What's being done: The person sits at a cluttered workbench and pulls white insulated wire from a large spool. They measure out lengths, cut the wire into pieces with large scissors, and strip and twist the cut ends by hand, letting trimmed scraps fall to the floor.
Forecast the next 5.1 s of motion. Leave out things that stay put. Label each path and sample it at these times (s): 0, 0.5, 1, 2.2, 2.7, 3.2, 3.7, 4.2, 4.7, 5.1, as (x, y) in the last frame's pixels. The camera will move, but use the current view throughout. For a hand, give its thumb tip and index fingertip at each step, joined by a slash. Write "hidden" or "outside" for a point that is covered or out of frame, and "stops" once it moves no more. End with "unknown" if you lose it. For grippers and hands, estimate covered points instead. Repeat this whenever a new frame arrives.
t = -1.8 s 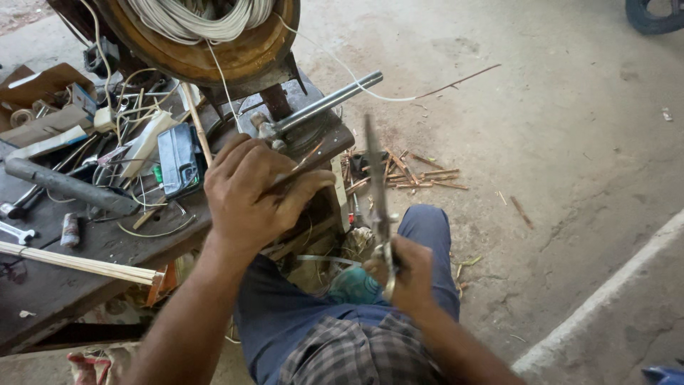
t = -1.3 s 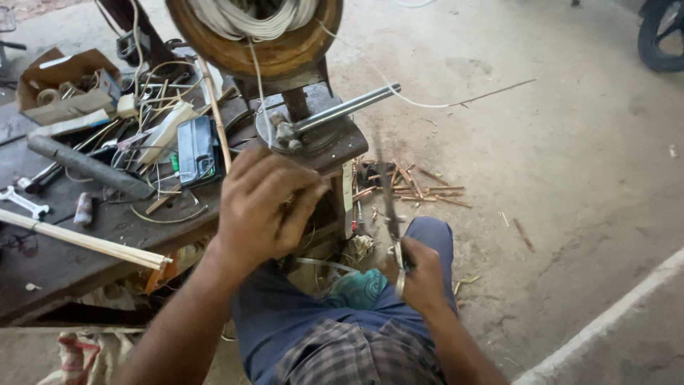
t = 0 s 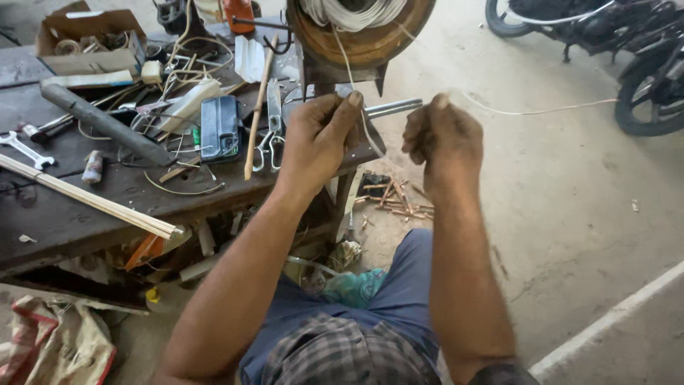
white wire with stripped end: (351, 83) (351, 83) (351, 83) (351, 83) (351, 83) (351, 83) (354, 96) (356, 120) (348, 130) (350, 124)
white wire with stripped end: (481, 106) (422, 93) (446, 107) (512, 169) (512, 169) (512, 169) (444, 166) (403, 145) (402, 151) (404, 145)
long white insulated wire: (556, 21) (556, 21) (556, 21) outside outside hidden hidden hidden hidden hidden
left hand: (357, 99)/(354, 134) (355, 106)/(352, 141) (347, 103)/(349, 131) outside outside outside/(30, 158) (365, 154)/(361, 124) (374, 164)/(377, 161) (380, 176)/(374, 177) (382, 173)/(383, 176)
right hand: (441, 91)/(414, 121) (409, 37)/(408, 71) (408, 126)/(405, 151) outside outside outside (440, 194)/(439, 175) (391, 201)/(388, 190) (384, 210)/(389, 193) (394, 202)/(392, 192)

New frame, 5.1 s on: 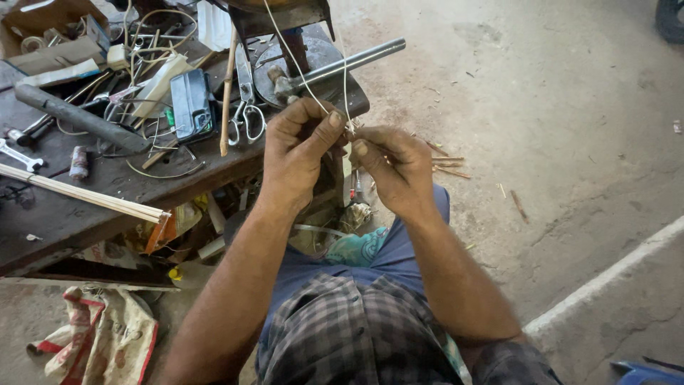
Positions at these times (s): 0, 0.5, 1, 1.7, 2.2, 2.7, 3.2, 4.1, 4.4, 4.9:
white wire with stripped end: (296, 66) (283, 51) (275, 58) (274, 59) (274, 58) (275, 55) (278, 55) (276, 57) (280, 61) (278, 63)
white wire with stripped end: (345, 77) (339, 59) (326, 73) hidden hidden (381, 62) stops
left hand: (337, 117)/(340, 120) (324, 120)/(340, 126) (301, 124)/(313, 132) (293, 125)/(298, 134) (295, 127)/(302, 132) (296, 125)/(302, 124) (299, 126)/(304, 125) (298, 131)/(303, 129) (307, 144)/(318, 135) (322, 152)/(321, 150)
right hand: (359, 148)/(357, 137) (371, 138)/(353, 133) (345, 174)/(331, 149) (311, 141)/(305, 144) (320, 143)/(310, 144) (321, 133)/(311, 140) (322, 146)/(317, 149) (328, 139)/(313, 138) (324, 167)/(321, 177) (337, 160)/(331, 181)

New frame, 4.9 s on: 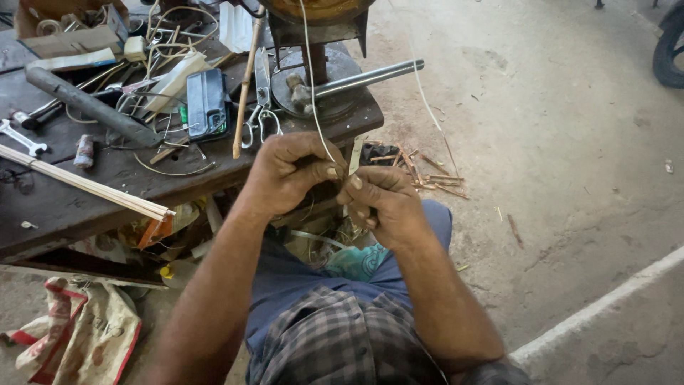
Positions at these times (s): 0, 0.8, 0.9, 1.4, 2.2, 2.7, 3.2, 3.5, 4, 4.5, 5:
white wire with stripped end: (311, 80) (314, 83) (317, 83) (315, 84) (323, 67) (319, 70) (323, 75) (318, 75) (314, 72) (318, 71) (325, 70)
left hand: (341, 170)/(340, 168) (340, 166)/(345, 163) (339, 165)/(343, 161) (317, 168)/(318, 141) (345, 172)/(352, 156) (348, 186)/(338, 165) (285, 112)/(291, 108) (341, 186)/(345, 152) (327, 177)/(324, 163) (344, 163)/(342, 157) (325, 156)/(338, 149)
right hand: (355, 178)/(346, 198) (363, 178)/(352, 200) (363, 181)/(351, 202) (345, 184)/(341, 187) (350, 183)/(353, 173) (350, 184)/(357, 171) (359, 178)/(366, 167) (357, 183)/(361, 171) (355, 189)/(355, 175) (355, 185)/(363, 174) (372, 182)/(368, 176)

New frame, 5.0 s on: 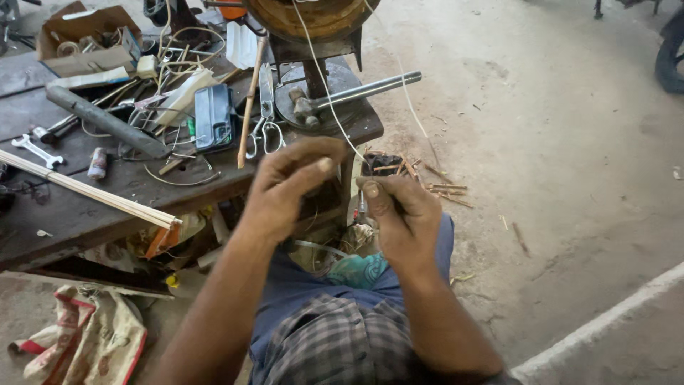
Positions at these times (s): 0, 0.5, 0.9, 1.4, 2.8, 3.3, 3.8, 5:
white wire with stripped end: (323, 83) (321, 83) (325, 84) (322, 84) (321, 76) (322, 87) (344, 133) (296, 37)
white wire with stripped end: (407, 96) (407, 96) (407, 96) (407, 96) (365, 88) (369, 91) (353, 23) (311, 40)
left hand: (324, 164)/(336, 157) (354, 166)/(368, 164) (339, 163)/(348, 158) (348, 180)/(357, 173) (366, 134)/(372, 140) (369, 182)/(371, 193) (357, 90)/(383, 72) (288, 109)/(308, 73)
right hand: (368, 187)/(365, 183) (371, 186)/(359, 191) (374, 187)/(361, 191) (368, 188)/(360, 194) (373, 196)/(363, 188) (387, 193)/(390, 170) (385, 163)/(389, 141) (338, 156)/(335, 139)

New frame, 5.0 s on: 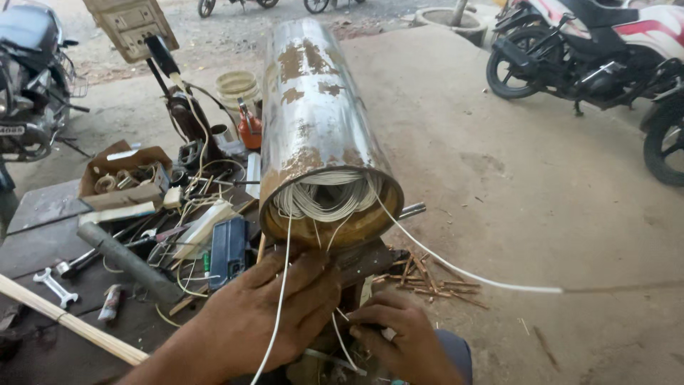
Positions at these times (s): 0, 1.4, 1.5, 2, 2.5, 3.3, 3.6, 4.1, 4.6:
white wire with stripped end: (320, 246) (331, 281) (331, 282) (322, 284) (323, 282) (339, 289) (344, 292) (354, 282) (356, 285)
white wire with stripped end: (332, 237) (365, 271) (364, 273) (364, 276) (364, 276) (373, 286) (381, 290) (362, 281) (366, 283)
left hand: (311, 321)/(331, 286) (352, 380)/(364, 353) (357, 383)/(367, 356) (358, 375)/(364, 354) (361, 375)/(368, 356) (337, 350)/(332, 332) (353, 347)/(370, 339) (371, 317)/(381, 331) (365, 305)/(377, 308)
right hand: (357, 335)/(353, 317) (388, 368)/(385, 356) (387, 375)/(385, 361) outside/(388, 367) (385, 383)/(386, 364) (397, 380)/(397, 367) outside outside (418, 380)/(414, 380)

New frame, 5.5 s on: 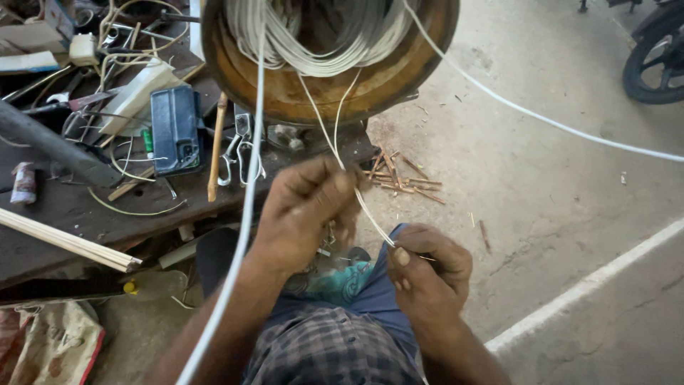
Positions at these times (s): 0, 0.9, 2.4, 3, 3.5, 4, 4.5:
white wire with stripped end: (333, 152) (321, 147) (314, 150) (319, 139) (327, 149) (332, 141) (330, 141)
left hand: (343, 176)/(356, 189) (372, 238)/(371, 238) (369, 239)/(368, 236) (370, 236)/(368, 232) (368, 232)/(368, 231) stops
right hand: (402, 255)/(401, 252) (383, 252)/(384, 250) (389, 244)/(379, 239) (378, 241)/(381, 231) (371, 241)/(390, 238) (391, 237)/(396, 224) (377, 237)/(384, 229)

